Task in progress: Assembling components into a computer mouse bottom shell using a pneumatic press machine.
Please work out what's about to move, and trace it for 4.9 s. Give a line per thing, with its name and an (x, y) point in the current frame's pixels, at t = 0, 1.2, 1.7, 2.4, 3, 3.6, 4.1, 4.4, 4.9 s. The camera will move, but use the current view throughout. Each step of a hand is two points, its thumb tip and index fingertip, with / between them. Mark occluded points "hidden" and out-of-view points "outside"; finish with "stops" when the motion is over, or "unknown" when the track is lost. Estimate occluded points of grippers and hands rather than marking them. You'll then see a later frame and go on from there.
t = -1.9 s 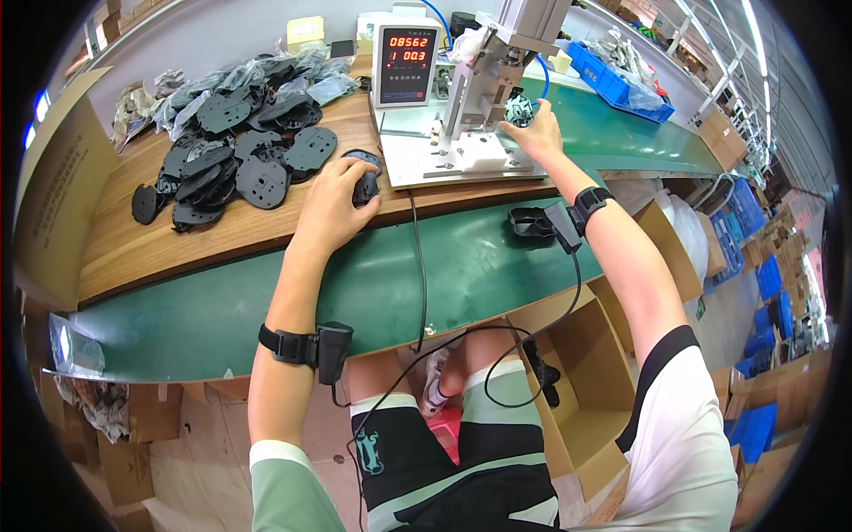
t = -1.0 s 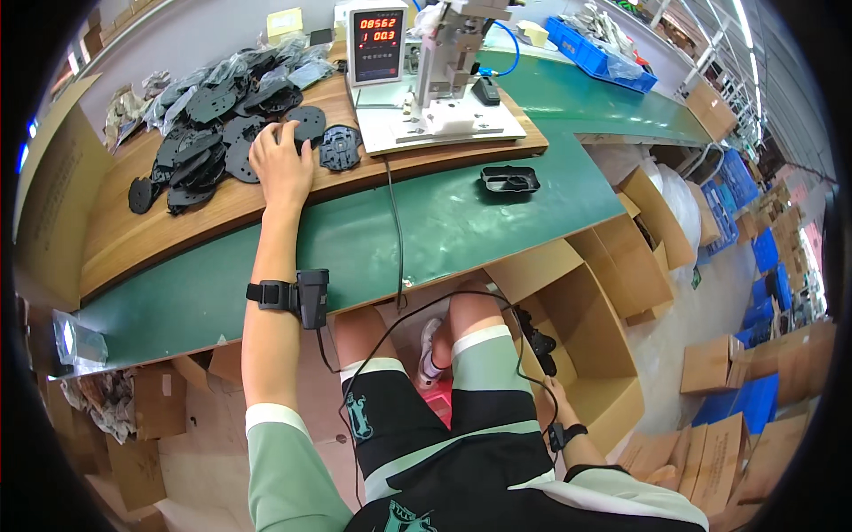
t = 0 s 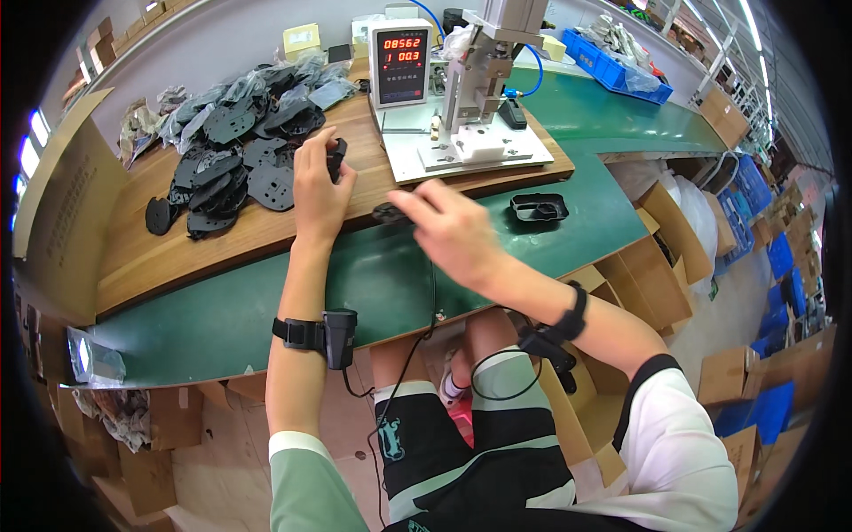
black mouse bottom shell: (394, 214) (485, 140) (481, 142) (476, 142) (477, 143) (478, 141) (481, 142) (469, 226) (471, 250)
black mouse bottom shell: (335, 158) (342, 148) (360, 149) (362, 155) (366, 158) (366, 155) (366, 153) (439, 144) (489, 136)
left hand: (341, 164)/(333, 130) (341, 174)/(348, 148) (353, 170)/(359, 145) (355, 167)/(357, 144) (362, 167)/(365, 145) (355, 171)/(360, 147) (360, 163)/(361, 140) (409, 186)/(433, 161) (475, 166)/(494, 147)
right hand: (421, 224)/(403, 204) (505, 162)/(491, 144) (501, 168)/(486, 150) (494, 161)/(481, 150) (498, 164)/(484, 150) (498, 160)/(483, 149) (502, 160)/(487, 149) (490, 249)/(483, 225) (485, 272)/(480, 246)

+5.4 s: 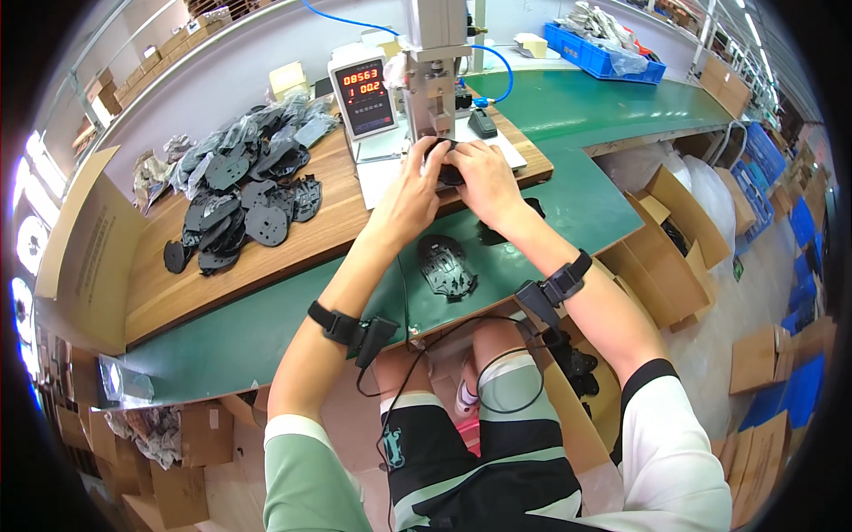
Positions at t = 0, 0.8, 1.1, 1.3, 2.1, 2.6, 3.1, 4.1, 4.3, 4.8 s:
black mouse bottom shell: (443, 162) (450, 159) (442, 160) (439, 158) (475, 147) (528, 106) (495, 114) (488, 105) stops
black mouse bottom shell: (306, 198) (329, 187) stops
left hand: (429, 190)/(445, 143) (344, 208)/(341, 188) (332, 212)/(335, 196) (324, 211)/(326, 201) (329, 209)/(332, 196) stops
right hand: (460, 174)/(445, 158) (468, 176)/(453, 165) (463, 180)/(448, 169) (454, 177)/(446, 171) (472, 156)/(492, 132) (510, 88)/(526, 82) (480, 92)/(493, 95) (474, 125)/(494, 95) stops

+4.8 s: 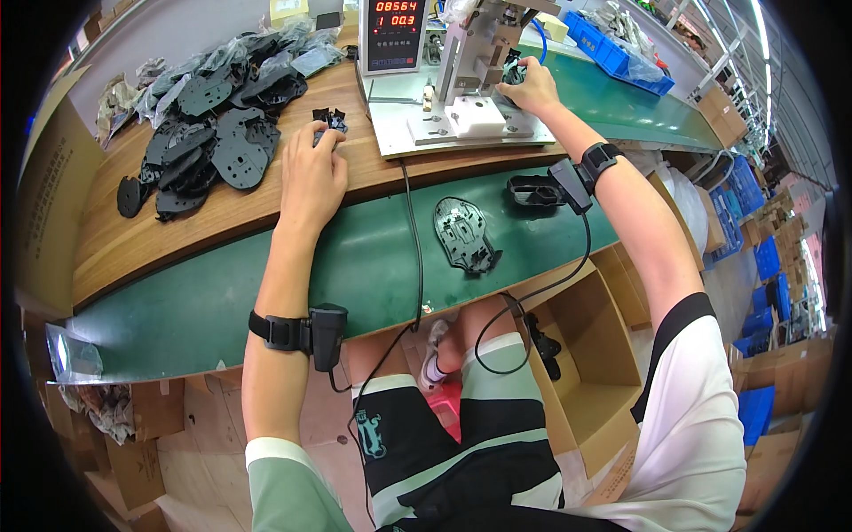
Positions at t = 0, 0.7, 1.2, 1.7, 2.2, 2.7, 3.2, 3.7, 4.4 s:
black mouse bottom shell: (465, 235) (465, 235) (465, 235) (465, 235) (479, 273) (537, 107) (520, 81) (517, 72) (516, 73)
black mouse bottom shell: (514, 72) (517, 73) (470, 176) (407, 187) (385, 163) (385, 147) (402, 150) (403, 150) hidden
left hand: (332, 154)/(336, 139) (335, 152)/(339, 137) (425, 175)/(416, 174) (402, 187)/(409, 172) (376, 162)/(380, 149) (379, 150)/(379, 134) (391, 159)/(395, 142) (395, 157)/(399, 143) unknown
right hand: (495, 87)/(520, 63) (498, 87)/(524, 66) (453, 224)/(479, 173) (446, 248)/(419, 229) (490, 267)/(443, 248) (533, 144)/(535, 112) (503, 68)/(527, 79) (494, 86)/(525, 70) (495, 87)/(531, 71)

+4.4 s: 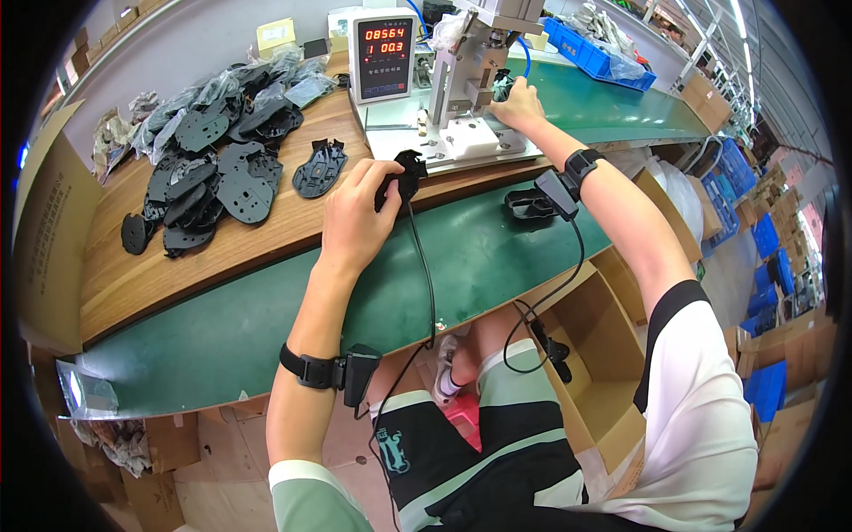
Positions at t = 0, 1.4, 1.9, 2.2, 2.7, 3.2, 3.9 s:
black mouse bottom shell: (503, 88) (538, 165) (556, 264) (564, 353) hidden hidden hidden
black mouse bottom shell: hidden (425, 181) (537, 235) (555, 349) hidden hidden hidden
black mouse bottom shell: (319, 169) (319, 169) (319, 169) (319, 169) (338, 172) (354, 186) (449, 184)
right hand: (484, 103)/(517, 84) (520, 206)/(548, 157) (550, 277)/(561, 236) (573, 356)/(577, 351) (552, 372)/(544, 384) (519, 327)/(525, 308) (461, 195)/(455, 176)

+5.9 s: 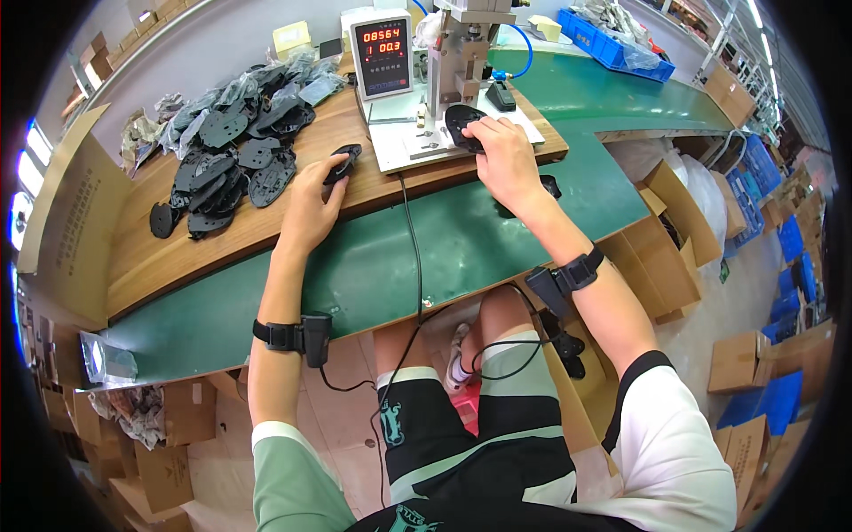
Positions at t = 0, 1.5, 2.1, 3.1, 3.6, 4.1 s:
black mouse bottom shell: (465, 128) (464, 124) (465, 125) (463, 126) (467, 124) (593, 299)
black mouse bottom shell: (342, 164) (329, 162) (327, 160) (318, 158) (318, 156) (470, 127)
left hand: (341, 180)/(340, 157) (324, 181)/(329, 155) (321, 180)/(327, 155) (318, 167)/(317, 147) (314, 170)/(312, 152) (447, 157)/(473, 135)
right hand: (483, 145)/(468, 135) (480, 146)/(467, 136) (479, 145)/(466, 134) (481, 149)/(467, 134) (474, 145)/(462, 136) (592, 316)/(591, 300)

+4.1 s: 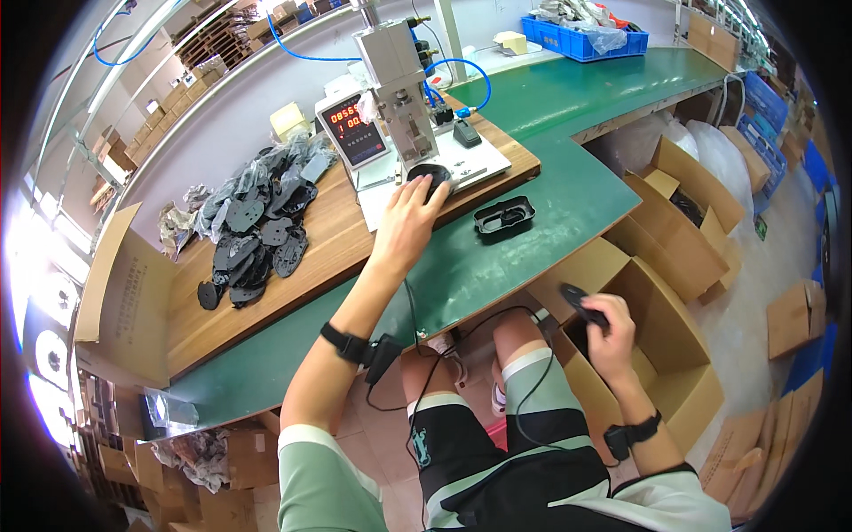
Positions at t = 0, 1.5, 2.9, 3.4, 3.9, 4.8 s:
black mouse bottom shell: (427, 180) (437, 173) (434, 177) (434, 167) (610, 301) hidden
black mouse bottom shell: (289, 253) (289, 253) (348, 252) (332, 218) (416, 188) (430, 173)
left hand: (425, 206)/(442, 182) (439, 197)/(441, 150) (363, 267)/(353, 234) (339, 228)/(334, 210) (422, 215)/(437, 187) (432, 201)/(447, 174)
right hand: (596, 321)/(590, 306) (468, 221)/(453, 178) (456, 194)/(438, 180) (454, 175)/(437, 165) (623, 295)/(623, 293) (601, 360)/(587, 351)

